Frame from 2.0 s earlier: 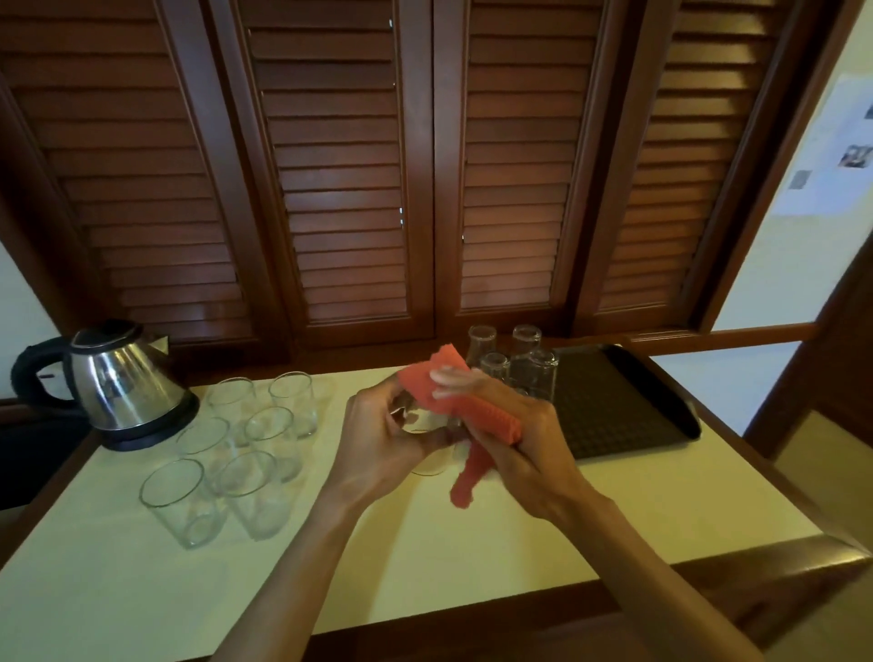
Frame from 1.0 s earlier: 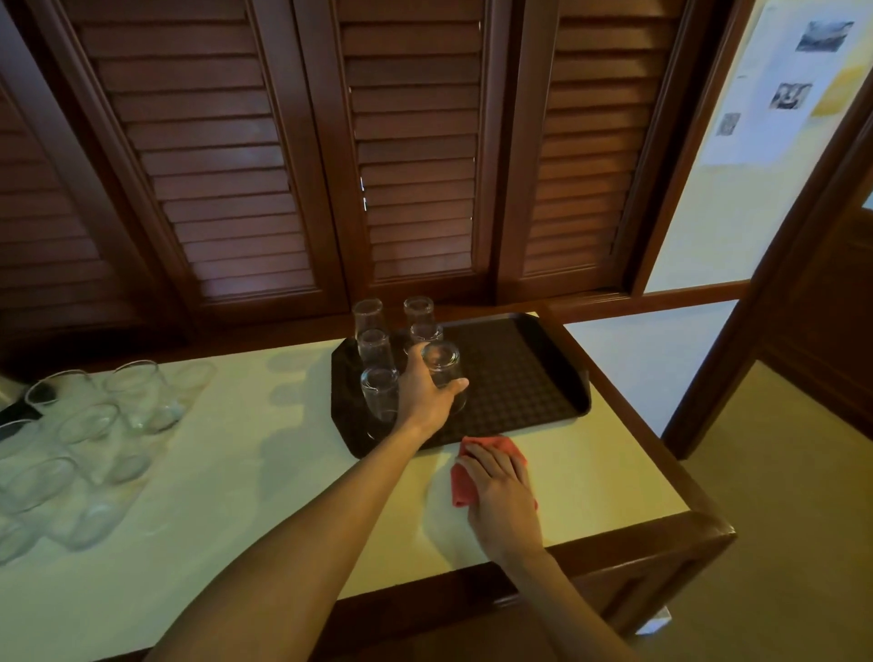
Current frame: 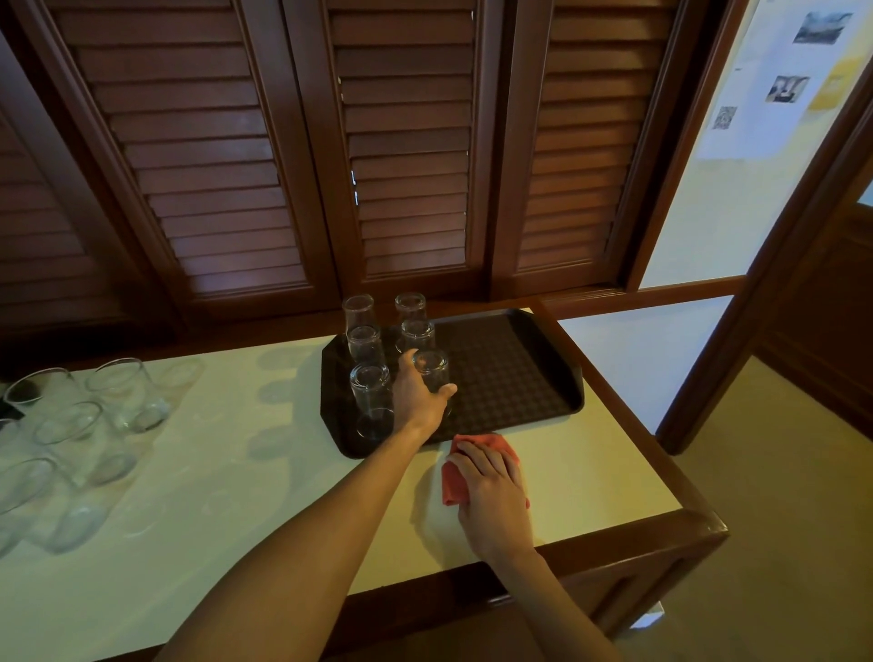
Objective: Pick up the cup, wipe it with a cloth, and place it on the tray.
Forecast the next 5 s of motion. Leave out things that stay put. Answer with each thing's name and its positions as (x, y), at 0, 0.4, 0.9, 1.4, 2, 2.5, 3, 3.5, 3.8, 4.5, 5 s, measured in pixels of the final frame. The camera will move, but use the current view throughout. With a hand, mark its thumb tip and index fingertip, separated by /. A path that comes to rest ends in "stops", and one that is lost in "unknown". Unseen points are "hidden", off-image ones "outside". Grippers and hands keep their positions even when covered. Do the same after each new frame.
red cloth: (476, 465) (459, 480) (238, 535) (244, 537) (214, 413) (88, 364) (110, 419) (108, 340) (112, 347) (100, 377) (142, 397)
clear drinking glass: (45, 506) (45, 506) (45, 506) (38, 497) (21, 390) (126, 382) (101, 346) (131, 364) (131, 372) (112, 361) (130, 377)
left hand: (455, 387)/(415, 351) (417, 375)/(380, 331) (75, 486)/outside (68, 482)/(7, 502) outside/(30, 343) (74, 360)/(176, 341) (26, 323)/(140, 329) (107, 350)/(170, 335) (78, 341)/(168, 327) (55, 331)/(163, 324) (69, 337)/(175, 330)
right hand: (449, 498)/(446, 450) (453, 506)/(448, 460) (244, 588)/(221, 533) (243, 569)/(228, 515) (232, 363)/(245, 354) (68, 390)/(75, 292) (90, 474)/(52, 394) (77, 371)/(74, 276) (90, 370)/(100, 280) (47, 413)/(51, 326) (122, 383)/(134, 297)

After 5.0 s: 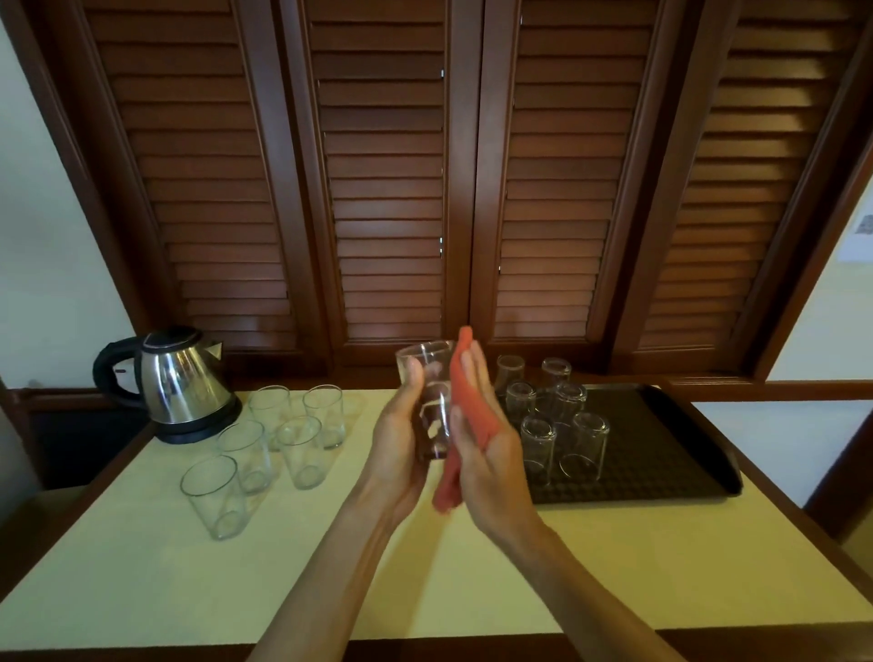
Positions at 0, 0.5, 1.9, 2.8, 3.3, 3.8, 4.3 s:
red cloth: (467, 412) (459, 404) (464, 412) (458, 421) (482, 394) (465, 419) (474, 391)
clear drinking glass: (430, 397) (417, 389) (429, 386) (425, 374) (447, 397) (430, 365) (436, 398)
left hand: (417, 362)/(457, 366) (399, 351)/(453, 365) (404, 357)/(444, 357) (434, 340)/(452, 346) (434, 365)/(469, 366) (423, 355)/(451, 352) (439, 369)/(467, 362)
right hand: (452, 400)/(473, 340) (421, 427)/(440, 362) (440, 409)/(460, 349) (439, 412)/(457, 359) (468, 367)/(489, 325) (443, 418)/(452, 362) (468, 365)/(480, 322)

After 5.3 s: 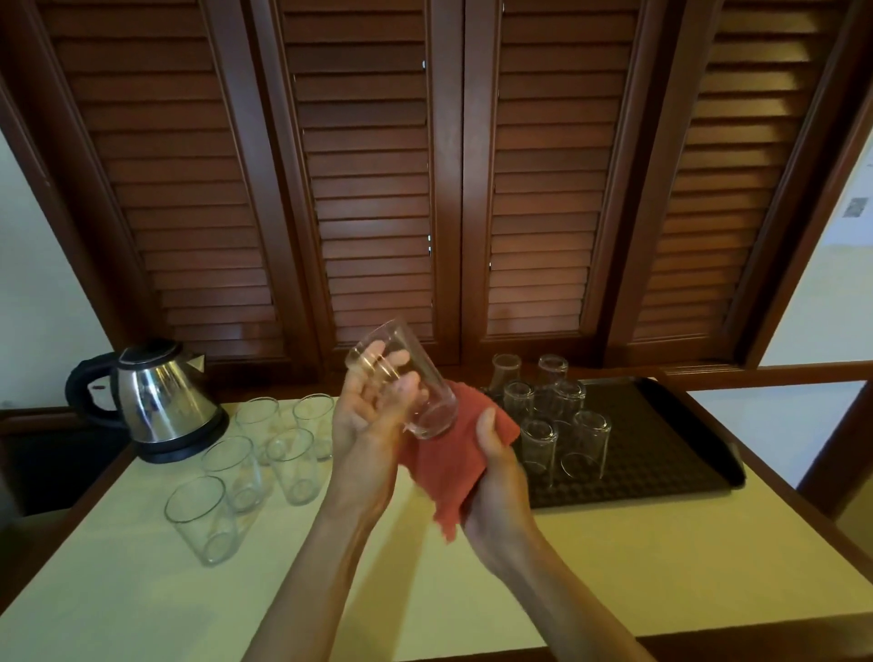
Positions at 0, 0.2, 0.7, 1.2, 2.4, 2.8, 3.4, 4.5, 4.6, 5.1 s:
red cloth: (457, 450) (480, 410) (453, 420) (495, 390) (446, 417) (457, 398) (450, 418) (472, 398) (461, 403) (456, 433)
clear drinking glass: (404, 379) (413, 388) (415, 376) (429, 385) (408, 372) (421, 374) (416, 371) (435, 398) (423, 382) (416, 385)
left hand: (420, 379)/(391, 347) (443, 411)/(388, 355) (426, 390)/(382, 348) (450, 412)/(399, 361) (385, 377)/(418, 362) (419, 374)/(436, 354) (403, 362)/(432, 349) (444, 380)/(445, 355) (429, 374)/(439, 347) (417, 367)/(417, 356)
right hand: (484, 399)/(443, 398) (498, 373)/(457, 377) (488, 377)/(449, 370) (527, 358)/(486, 356) (417, 429)/(432, 359) (441, 372)/(459, 318) (425, 404)/(445, 338) (472, 361)/(450, 331) (455, 374)/(454, 330) (454, 391)/(436, 358)

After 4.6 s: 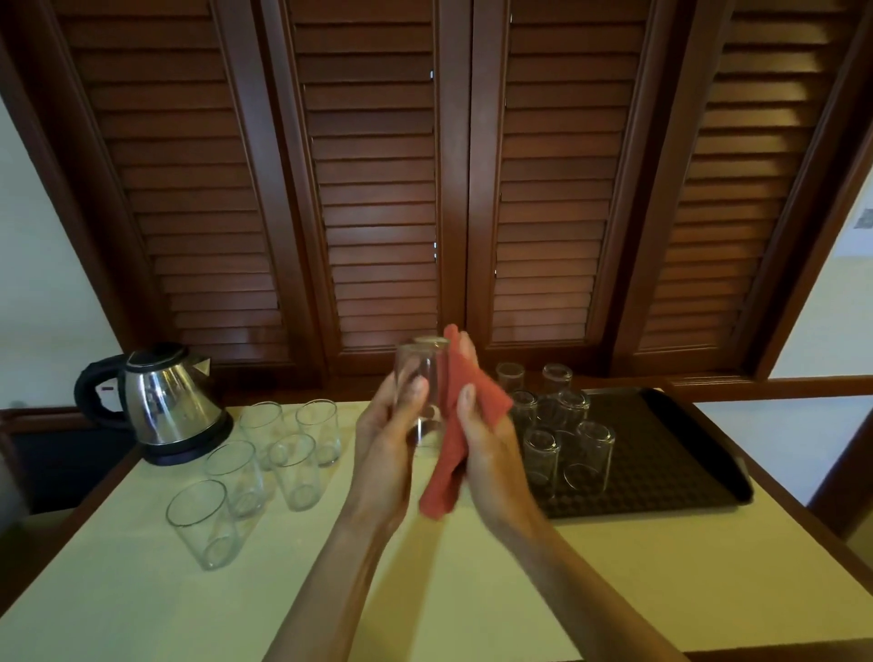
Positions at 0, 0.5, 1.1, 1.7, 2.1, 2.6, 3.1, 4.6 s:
red cloth: (461, 414) (455, 444) (450, 449) (468, 403) (445, 426) (435, 445) (421, 410) (449, 415)
clear drinking glass: (423, 392) (417, 395) (422, 386) (431, 406) (409, 398) (394, 399) (392, 403) (412, 418)
left hand: (429, 384)/(440, 357) (417, 377)/(419, 366) (392, 374)/(399, 349) (432, 400)/(414, 362) (390, 389)/(424, 374) (387, 391)/(411, 364) (383, 397)/(415, 372) (395, 410)/(436, 390)
right hand: (455, 385)/(456, 340) (453, 402)/(436, 368) (452, 407)/(433, 390) (476, 376)/(444, 364) (426, 419)/(435, 362) (416, 416)/(428, 357) (374, 434)/(374, 363) (427, 384)/(434, 334)

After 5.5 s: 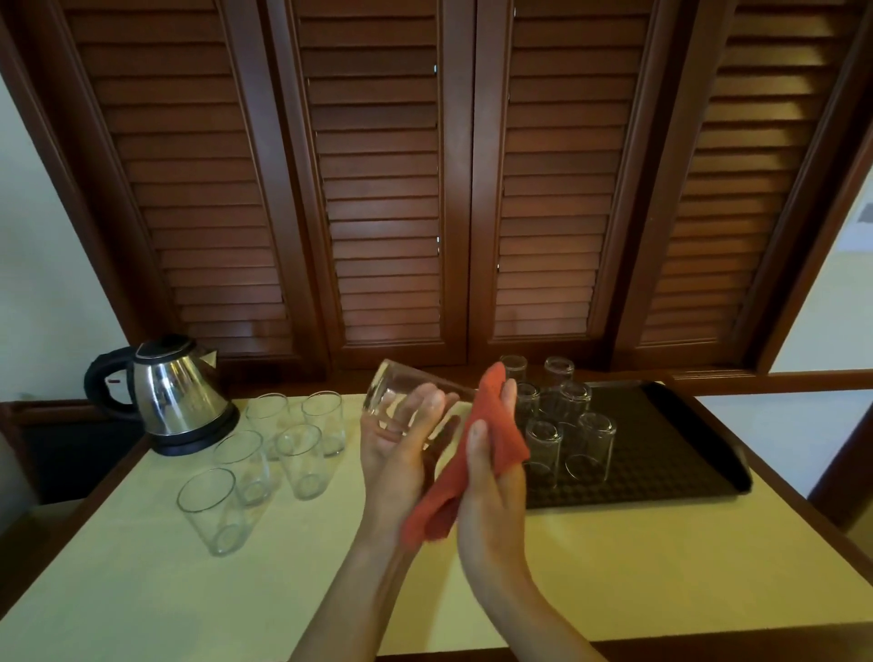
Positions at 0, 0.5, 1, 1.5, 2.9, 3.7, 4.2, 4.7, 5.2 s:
red cloth: (475, 450) (457, 458) (448, 446) (542, 489) (661, 493) stops
clear drinking glass: (417, 405) (403, 391) (433, 396) (408, 403) (611, 355) (597, 381) stops
left hand: (442, 402)/(426, 390) (436, 393)/(414, 373) (447, 401)/(448, 388) (433, 412)/(419, 364) (652, 357)/(614, 320) (619, 390)/(596, 362) (618, 393)/(596, 364) (616, 391)/(594, 360) (623, 383)/(595, 353)
right hand: (464, 419)/(486, 377) (477, 416)/(439, 409) (426, 478)/(406, 395) (533, 447)/(518, 443) (639, 490)/(627, 476) (636, 490)/(619, 471) stops

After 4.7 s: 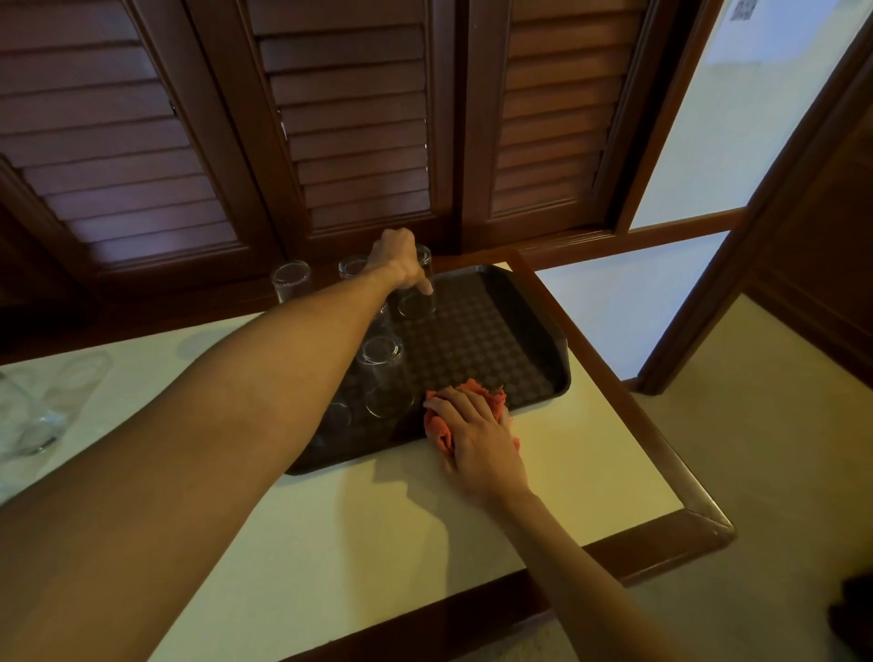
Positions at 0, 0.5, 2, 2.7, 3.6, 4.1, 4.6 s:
red cloth: (465, 415) (464, 416) (166, 536) outside outside outside outside
clear drinking glass: (416, 281) (414, 281) (379, 292) stops
left hand: (432, 292)/(410, 253) (440, 280)/(410, 243) outside outside outside outside outside
right hand: (431, 428)/(425, 397) (431, 430)/(426, 401) (137, 563)/(126, 535) outside outside outside outside

